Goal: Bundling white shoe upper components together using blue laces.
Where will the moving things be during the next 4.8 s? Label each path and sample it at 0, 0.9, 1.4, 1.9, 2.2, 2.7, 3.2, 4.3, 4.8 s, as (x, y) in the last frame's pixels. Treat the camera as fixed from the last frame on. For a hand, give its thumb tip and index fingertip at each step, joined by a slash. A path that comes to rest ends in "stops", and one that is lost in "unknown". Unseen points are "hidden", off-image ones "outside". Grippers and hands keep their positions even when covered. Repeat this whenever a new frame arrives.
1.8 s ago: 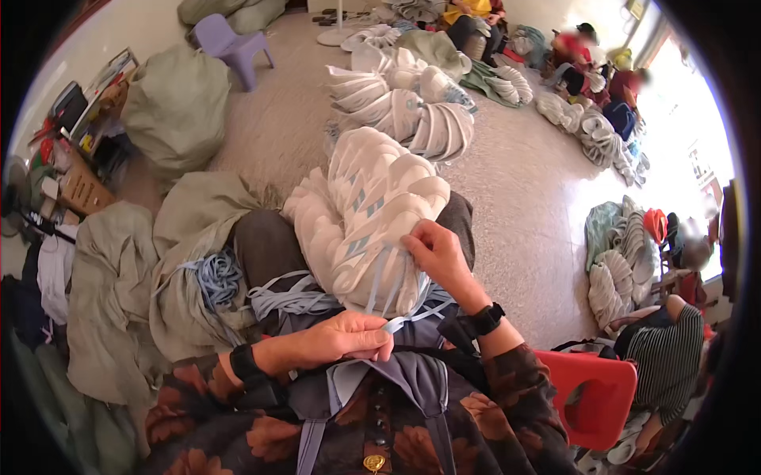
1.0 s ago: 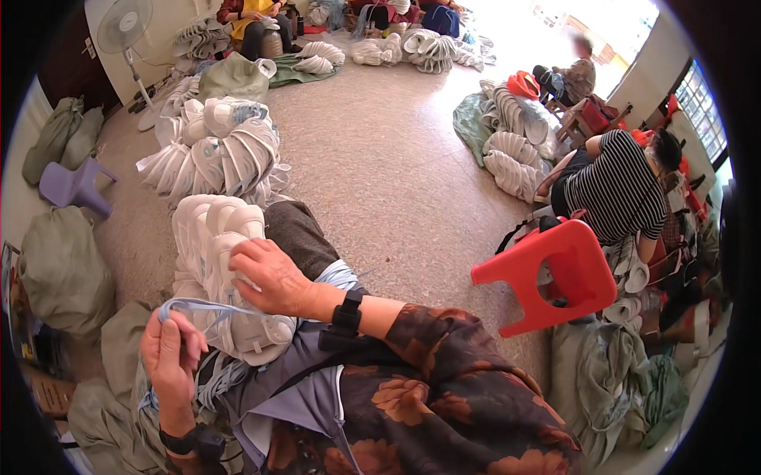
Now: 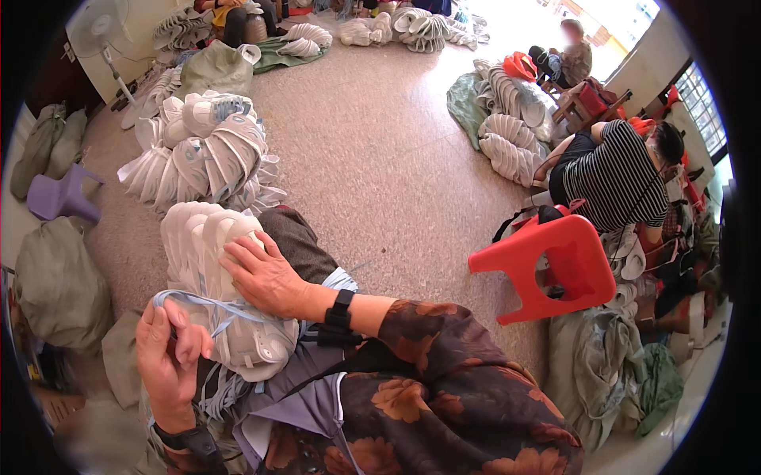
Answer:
light blue shoelace: (196, 300) (107, 222) (140, 180) (155, 259) (141, 262) (149, 291) (154, 369) (244, 298) (245, 296)
stack of white shoe uppers: (224, 283) (208, 296) (204, 285) (204, 285) (204, 285) (204, 285) (204, 285) (202, 288) (200, 293)
left hand: (152, 303)/(176, 324) (50, 115)/(69, 120) unknown
right hand: (241, 282)/(224, 261) (256, 278)/(223, 248) (146, 227)/(135, 230) (267, 395)/(275, 395) (274, 388)/(273, 396) (285, 389)/(277, 396) (252, 375)/(246, 368) (250, 284)/(251, 281) (260, 284)/(260, 280)

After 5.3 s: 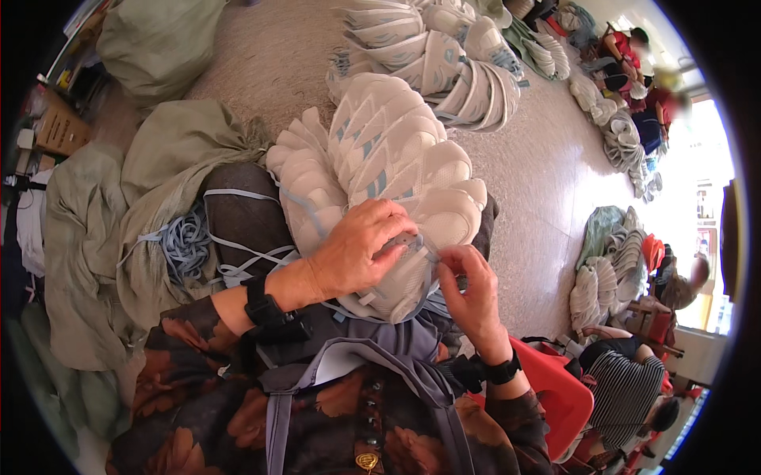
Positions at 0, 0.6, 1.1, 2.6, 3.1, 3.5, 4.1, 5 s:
light blue shoelace: (428, 252) (425, 250) (439, 271) (407, 271) (382, 273) (365, 273) (360, 277) (387, 272)
right hand: (446, 264)/(447, 253) (437, 261)/(444, 257) (463, 258)/(465, 250) (447, 267)/(446, 255) (432, 271)/(430, 259) (410, 288)/(407, 268) (415, 280)/(410, 260) (433, 278)/(419, 262)

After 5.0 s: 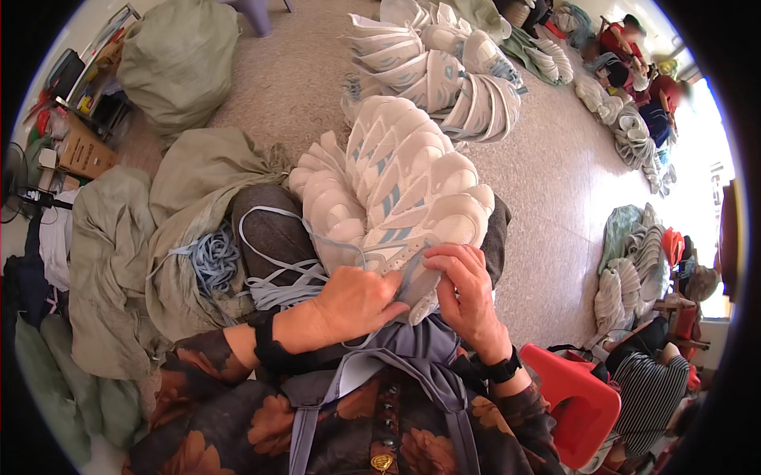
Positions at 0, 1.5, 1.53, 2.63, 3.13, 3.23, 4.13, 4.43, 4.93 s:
light blue shoelace: (404, 275) (407, 273) (406, 274) (491, 257) (444, 216) (443, 217) (461, 249) (425, 266) (267, 272)
left hand: (406, 307)/(389, 291) (402, 286)/(402, 278) (400, 288)/(402, 279) (382, 297)/(388, 306) (325, 240)/(327, 255) (321, 243)/(324, 257) (272, 259)/(287, 259) (195, 220)/(204, 206) unknown
right hand: (448, 279)/(433, 264) (429, 290)/(424, 255) (426, 291)/(420, 254) (587, 214)/(562, 206) (587, 201)/(567, 183) (590, 199)/(572, 180) (612, 251)/(585, 223) (569, 284)/(546, 253) (473, 280)/(465, 265)

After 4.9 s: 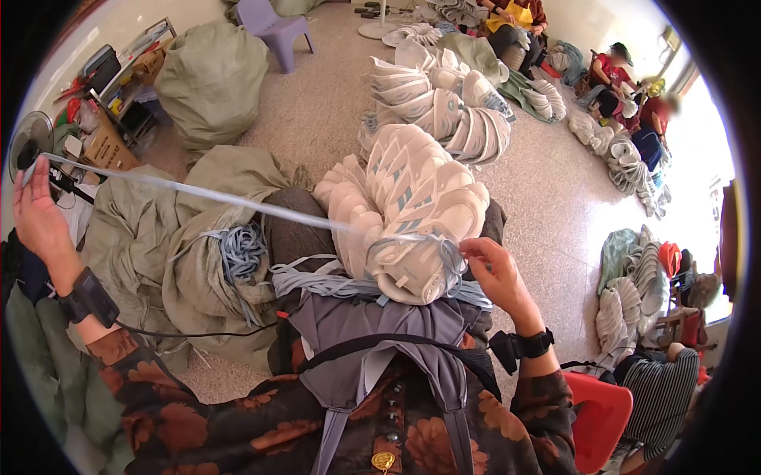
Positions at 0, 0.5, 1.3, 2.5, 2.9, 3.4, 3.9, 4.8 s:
light blue shoelace: (309, 221) (397, 236) (453, 232) (426, 253) (435, 250) (445, 250) (447, 247) (437, 275)
left hand: (29, 184)/(31, 169) (284, 192)/(295, 181) (434, 249)/(442, 239) (417, 260)/(425, 246) (419, 254)/(427, 238) (435, 231)/(442, 224) (433, 229)/(438, 225) (449, 267)/(441, 264)
right hand: (473, 258)/(465, 246) (459, 241)/(456, 235) (463, 243)/(466, 230) (438, 236)/(443, 232) (447, 229)/(451, 226) (464, 255)/(463, 247) (460, 256)/(459, 251) (439, 296)/(434, 294)

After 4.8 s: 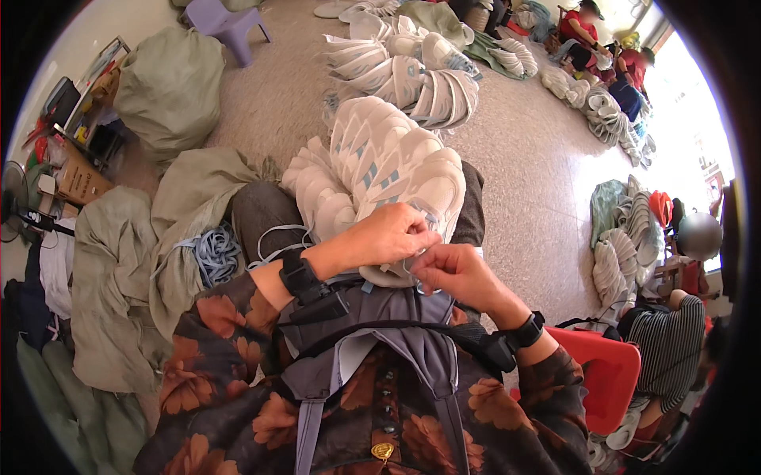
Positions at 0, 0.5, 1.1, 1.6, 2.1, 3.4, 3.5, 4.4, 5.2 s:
light blue shoelace: (416, 252) (427, 224) (421, 224) (416, 228) (395, 228) (376, 241) (375, 243) (380, 213) (434, 226)
left hand: (428, 241)/(420, 239) (423, 233)/(412, 235) (415, 233)/(408, 241) (406, 222)/(404, 234) (382, 253)/(389, 242) (361, 276)/(350, 267) (358, 283)/(347, 278) (259, 188)/(256, 196) (400, 220)/(402, 212)
right hand: (421, 274)/(415, 272) (437, 223)/(434, 214) (430, 225)/(436, 220) (418, 237)/(434, 210) (435, 233)/(439, 212) (419, 246)/(407, 245) (420, 245)/(408, 245) (490, 282)/(482, 293) (590, 329)/(583, 335)

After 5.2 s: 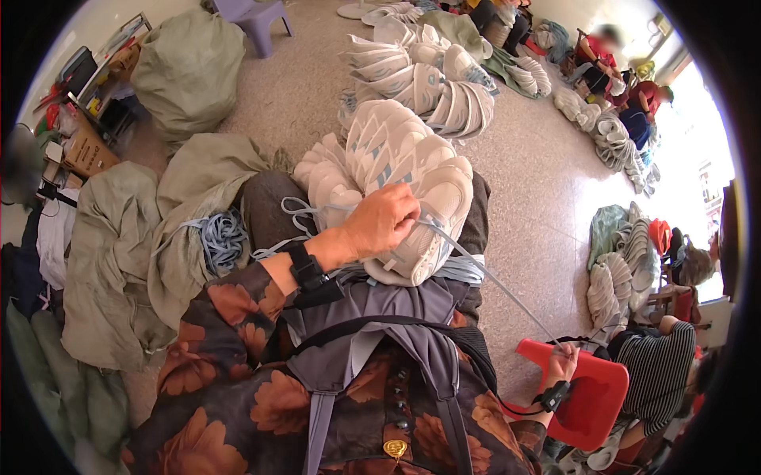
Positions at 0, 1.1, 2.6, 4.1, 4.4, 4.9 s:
light blue shoelace: (438, 230) (424, 211) (453, 236) (432, 223) (435, 222) (438, 222)
left hand: (408, 220)/(411, 213) (406, 212)/(405, 201) (406, 216)/(404, 211) (429, 256)/(429, 229) stops
right hand: (581, 343)/(573, 349) (440, 229)/(449, 232) (549, 279)/(542, 292) (459, 254)/(456, 255) (460, 244)/(454, 236) (449, 238)/(448, 239)

